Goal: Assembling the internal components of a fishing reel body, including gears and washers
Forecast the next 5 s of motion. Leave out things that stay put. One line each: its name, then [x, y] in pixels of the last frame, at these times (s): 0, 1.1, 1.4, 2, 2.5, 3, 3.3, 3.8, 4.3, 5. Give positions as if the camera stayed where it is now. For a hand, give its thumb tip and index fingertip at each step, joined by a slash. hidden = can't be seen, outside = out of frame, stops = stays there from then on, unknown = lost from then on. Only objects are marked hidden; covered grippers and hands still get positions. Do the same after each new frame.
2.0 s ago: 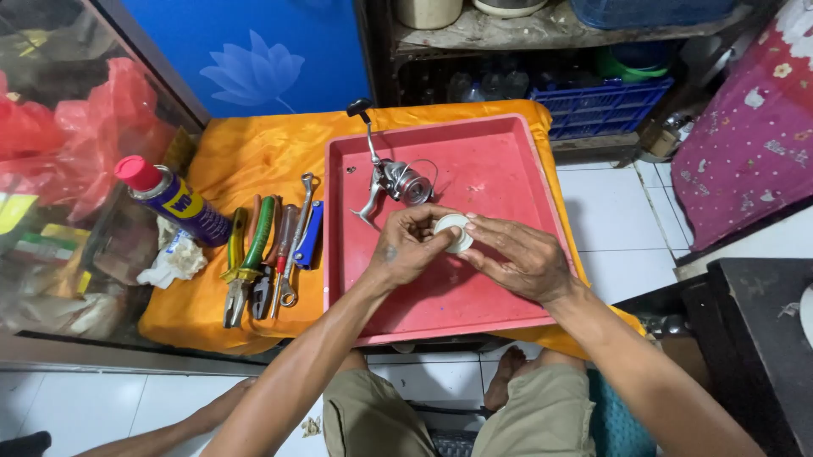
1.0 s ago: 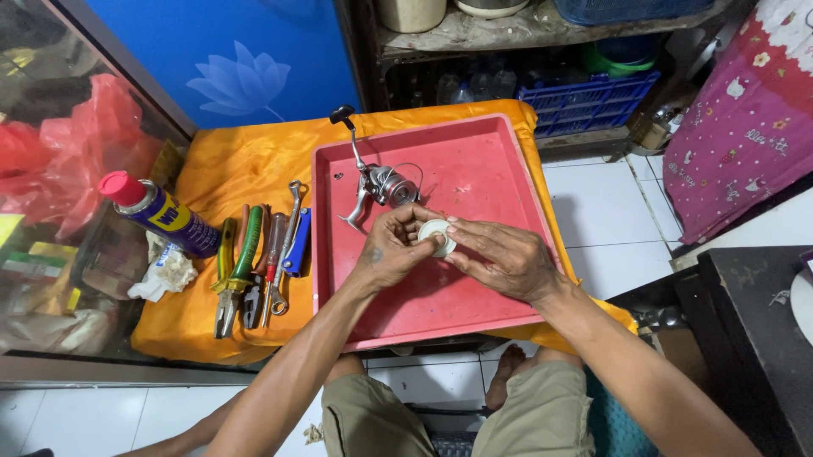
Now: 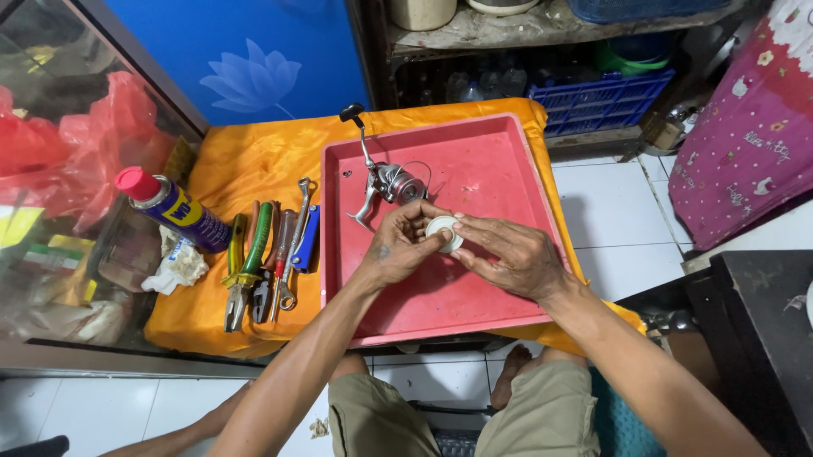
left hand: [452, 234]/[453, 213] [455, 237]/[454, 214] [453, 236]/[453, 215] [454, 236]/[453, 216] [453, 236]/[452, 217] [452, 237]/[451, 218] [451, 235]/[450, 217] [451, 237]/[452, 219] [444, 238]/[453, 229] [418, 229]/[438, 237]

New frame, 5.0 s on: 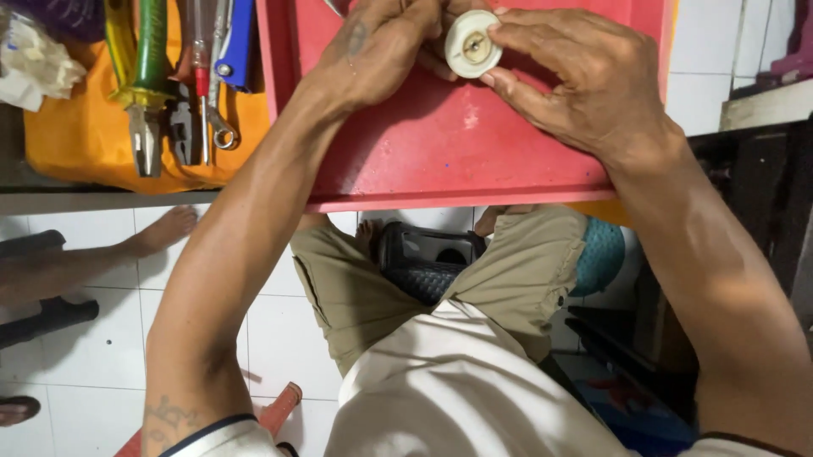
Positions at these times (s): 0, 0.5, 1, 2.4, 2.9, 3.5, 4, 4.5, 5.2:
white round plastic spool: [474, 44] [469, 37] [464, 50] [464, 50] [465, 52] [441, 63] outside outside outside
left hand: [433, 21]/[465, 41] [432, 21]/[474, 21] [430, 26]/[475, 21] [429, 30]/[472, 24] [432, 28]/[476, 27] [430, 51]/[442, 53] outside outside outside
right hand: [484, 64]/[492, 33] [499, 70]/[495, 40] [489, 77]/[484, 47] [493, 73]/[483, 46] [490, 79]/[485, 50] [470, 88]/[461, 55] outside outside outside

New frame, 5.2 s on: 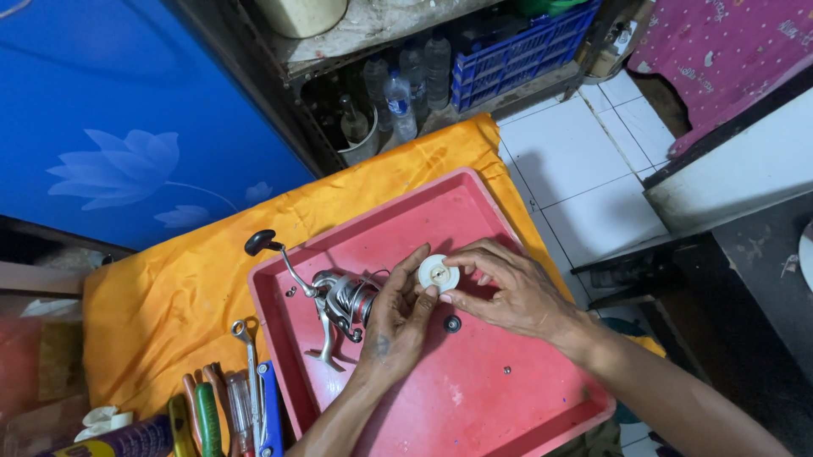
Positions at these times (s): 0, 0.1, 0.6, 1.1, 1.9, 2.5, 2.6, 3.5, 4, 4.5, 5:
white round plastic spool: [438, 274] [439, 274] [435, 285] [438, 290] [433, 286] [435, 280] [432, 284] [432, 279] [440, 275] [432, 285] [435, 304]
left hand: [438, 290]/[429, 246] [439, 292]/[428, 248] [439, 291]/[433, 254] [437, 290]/[435, 259] [442, 290]/[437, 261] [433, 296]/[431, 254] [430, 297]/[423, 256] [428, 293]/[417, 252] [434, 289]/[426, 243] [430, 294]/[423, 250] [442, 328]/[435, 275]
right hand: [446, 300]/[446, 264] [447, 299]/[447, 264] [445, 298]/[440, 275] [451, 303]/[437, 277] [445, 307]/[433, 274] [448, 295]/[436, 264] [445, 297]/[432, 267] [450, 298]/[440, 265] [447, 297]/[444, 264] [441, 307]/[431, 270] [437, 326]/[426, 282]

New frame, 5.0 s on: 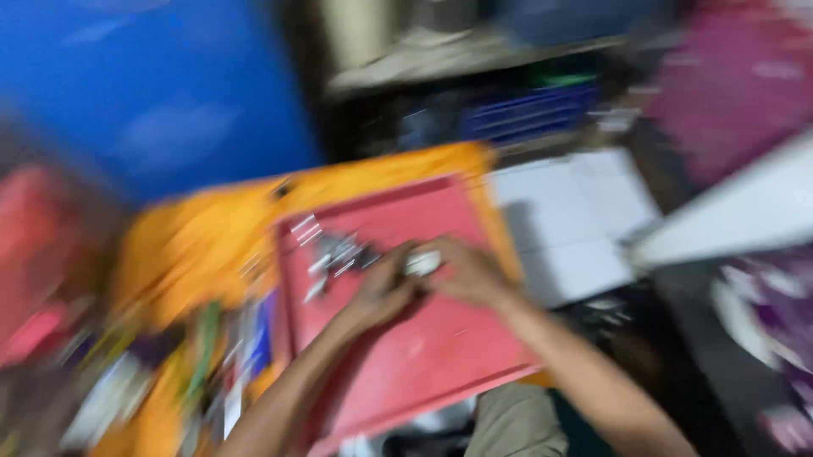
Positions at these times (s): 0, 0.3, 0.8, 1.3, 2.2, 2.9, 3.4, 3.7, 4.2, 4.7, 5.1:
white round plastic spool: [423, 263] [422, 245] [516, 220] [492, 222] [421, 261] [422, 269] [419, 273] [416, 277] [404, 280] [382, 265] [380, 268]
left hand: [426, 281]/[426, 242] [420, 247]/[421, 223] [509, 226]/[517, 195] [492, 225]/[498, 195] [390, 298]/[398, 272] [382, 307]/[385, 289] [415, 281]/[408, 257] [418, 288]/[411, 266] [406, 281]/[401, 267] [377, 278]/[372, 243] [376, 281]/[373, 245]
right hand: [422, 279]/[419, 246] [427, 263]/[420, 232] [513, 223]/[521, 208] [491, 226]/[497, 207] [422, 278]/[416, 246] [426, 273]/[415, 249] [427, 262]/[416, 247] [428, 262]/[419, 248] [427, 266]/[416, 254] [404, 294]/[403, 284] [393, 301]/[389, 291]

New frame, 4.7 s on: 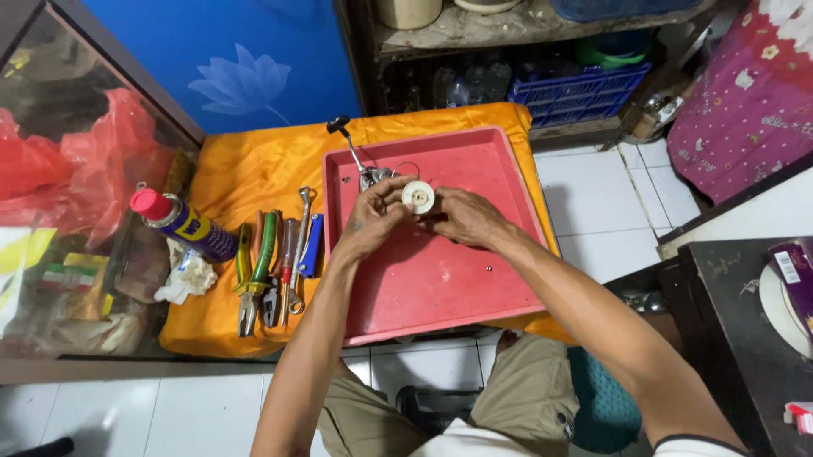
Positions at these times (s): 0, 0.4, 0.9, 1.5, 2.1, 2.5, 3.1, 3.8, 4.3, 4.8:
white round plastic spool: [418, 197] [416, 199] [421, 207] [431, 211] [425, 200] [424, 198] [423, 201] [426, 200] [426, 201] [432, 220]
left hand: [412, 207]/[412, 176] [410, 210]/[412, 177] [418, 215]/[421, 184] [428, 222]/[433, 189] [424, 210]/[427, 175] [423, 211]/[421, 175] [425, 211]/[421, 188] [425, 211]/[426, 178] [425, 211]/[424, 176] [424, 228]/[431, 203]
right hand: [433, 231]/[433, 224] [422, 236]/[420, 228] [432, 232]/[431, 220] [446, 189]/[443, 180] [438, 200]/[435, 191] [441, 202]/[438, 197] [438, 204]/[432, 197] [441, 199]/[437, 190] [441, 194]/[433, 184] [451, 182]/[444, 173]

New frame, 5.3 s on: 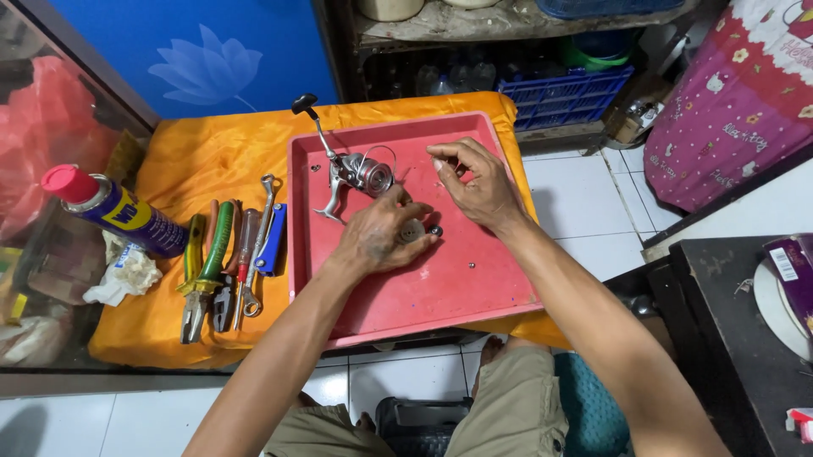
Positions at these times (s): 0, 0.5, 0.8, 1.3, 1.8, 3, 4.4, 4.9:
small black round cap: [436, 231] [433, 230] [430, 229] hidden hidden [416, 164] [409, 162] [408, 165]
left hand: [432, 240]/[429, 214] [439, 241]/[438, 223] [436, 238]/[436, 225] [439, 239]/[435, 232] [448, 168]/[445, 160] [410, 174]/[414, 151] [414, 173]/[413, 150] [417, 176]/[414, 151]
right hand: [435, 162]/[428, 147] [439, 169]/[429, 156] [447, 166]/[435, 150] [441, 180]/[426, 159] [451, 159]/[436, 140] [425, 171]/[428, 148] [423, 175]/[421, 156] [422, 179]/[419, 162]

